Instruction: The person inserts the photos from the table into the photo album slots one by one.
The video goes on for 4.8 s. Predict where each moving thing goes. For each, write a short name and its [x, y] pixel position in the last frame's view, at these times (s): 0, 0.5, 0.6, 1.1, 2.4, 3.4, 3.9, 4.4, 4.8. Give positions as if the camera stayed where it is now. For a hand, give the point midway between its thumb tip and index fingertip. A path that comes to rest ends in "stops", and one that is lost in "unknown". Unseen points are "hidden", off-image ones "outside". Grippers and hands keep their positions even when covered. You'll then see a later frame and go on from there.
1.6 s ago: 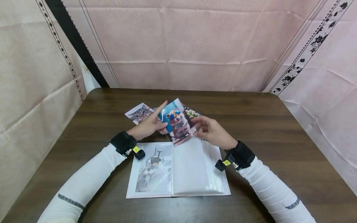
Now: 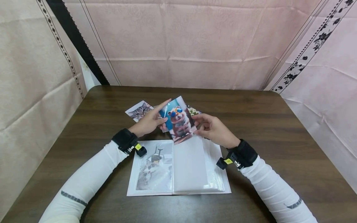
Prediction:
photo of hamster in sunglasses: [178, 120] [179, 123] [180, 123] [181, 127] [183, 131] [185, 138] [185, 140] [185, 142] [186, 143]
left hand: [167, 109] [169, 111] [169, 111] [171, 113] [172, 116] [173, 121] [174, 123] stops

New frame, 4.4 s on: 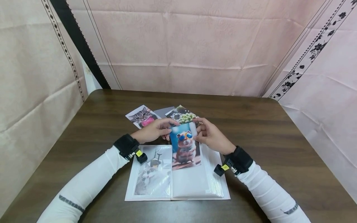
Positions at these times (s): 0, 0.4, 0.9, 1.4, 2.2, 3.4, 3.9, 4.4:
photo of hamster in sunglasses: [185, 146] [185, 147] [185, 149] [185, 150] [185, 154] [186, 160] [186, 163] [187, 165]
left hand: [174, 127] [174, 128] [175, 130] [175, 131] [175, 133] [176, 138] [176, 142] [176, 143]
right hand: [193, 129] [193, 130] [192, 131] [192, 132] [192, 133] [192, 136] stops

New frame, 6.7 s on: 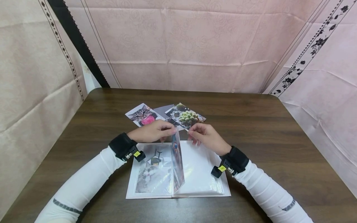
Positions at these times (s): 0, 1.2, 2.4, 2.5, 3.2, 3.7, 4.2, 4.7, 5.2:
left hand: [174, 135] [159, 141] [152, 136] [150, 136] [149, 140] stops
right hand: [188, 133] [187, 137] [181, 131] [180, 129] [184, 116] [183, 115] [183, 113] [184, 106] [187, 101]

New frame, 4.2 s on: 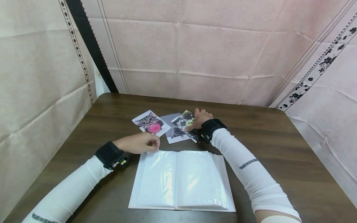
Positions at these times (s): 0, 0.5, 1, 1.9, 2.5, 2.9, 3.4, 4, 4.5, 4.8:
photo of green succulent: [188, 124] [189, 125] [192, 119] [183, 119] [178, 120] [177, 123] [178, 124] [174, 127] [171, 128] [168, 128]
left hand: [157, 150] [157, 150] [156, 150] [158, 152] [160, 154] [161, 153] [162, 152] [154, 153] [150, 152] [150, 151]
right hand: [189, 121] [191, 115] [194, 110] [190, 112] [186, 114] [185, 118] [186, 119] [183, 123] [180, 124] [177, 125]

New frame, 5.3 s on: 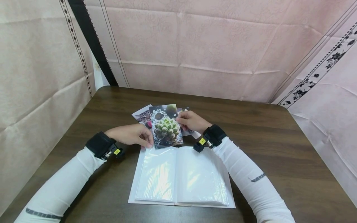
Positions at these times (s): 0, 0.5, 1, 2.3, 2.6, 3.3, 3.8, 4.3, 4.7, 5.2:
photo of green succulent: [166, 126] [165, 128] [163, 128] [164, 130] [164, 131] [164, 136] [163, 138] [163, 141] [162, 145] [162, 147]
right hand: [176, 122] [174, 124] [173, 124] [171, 115] [171, 117] [171, 119] [171, 120] [170, 123] [169, 127] [168, 129]

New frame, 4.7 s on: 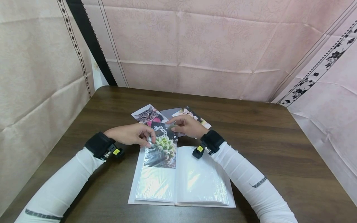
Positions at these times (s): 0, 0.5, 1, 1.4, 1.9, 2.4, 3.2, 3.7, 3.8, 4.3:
photo of green succulent: [162, 145] [161, 147] [162, 147] [162, 149] [160, 151] [160, 154] [160, 158] [159, 161] [159, 162] [158, 167]
left hand: [151, 145] [151, 144] [155, 133] [155, 135] [155, 136] [155, 138] [155, 141] [155, 142] stops
right hand: [168, 127] [167, 129] [167, 130] [168, 131] [169, 133] [170, 136] stops

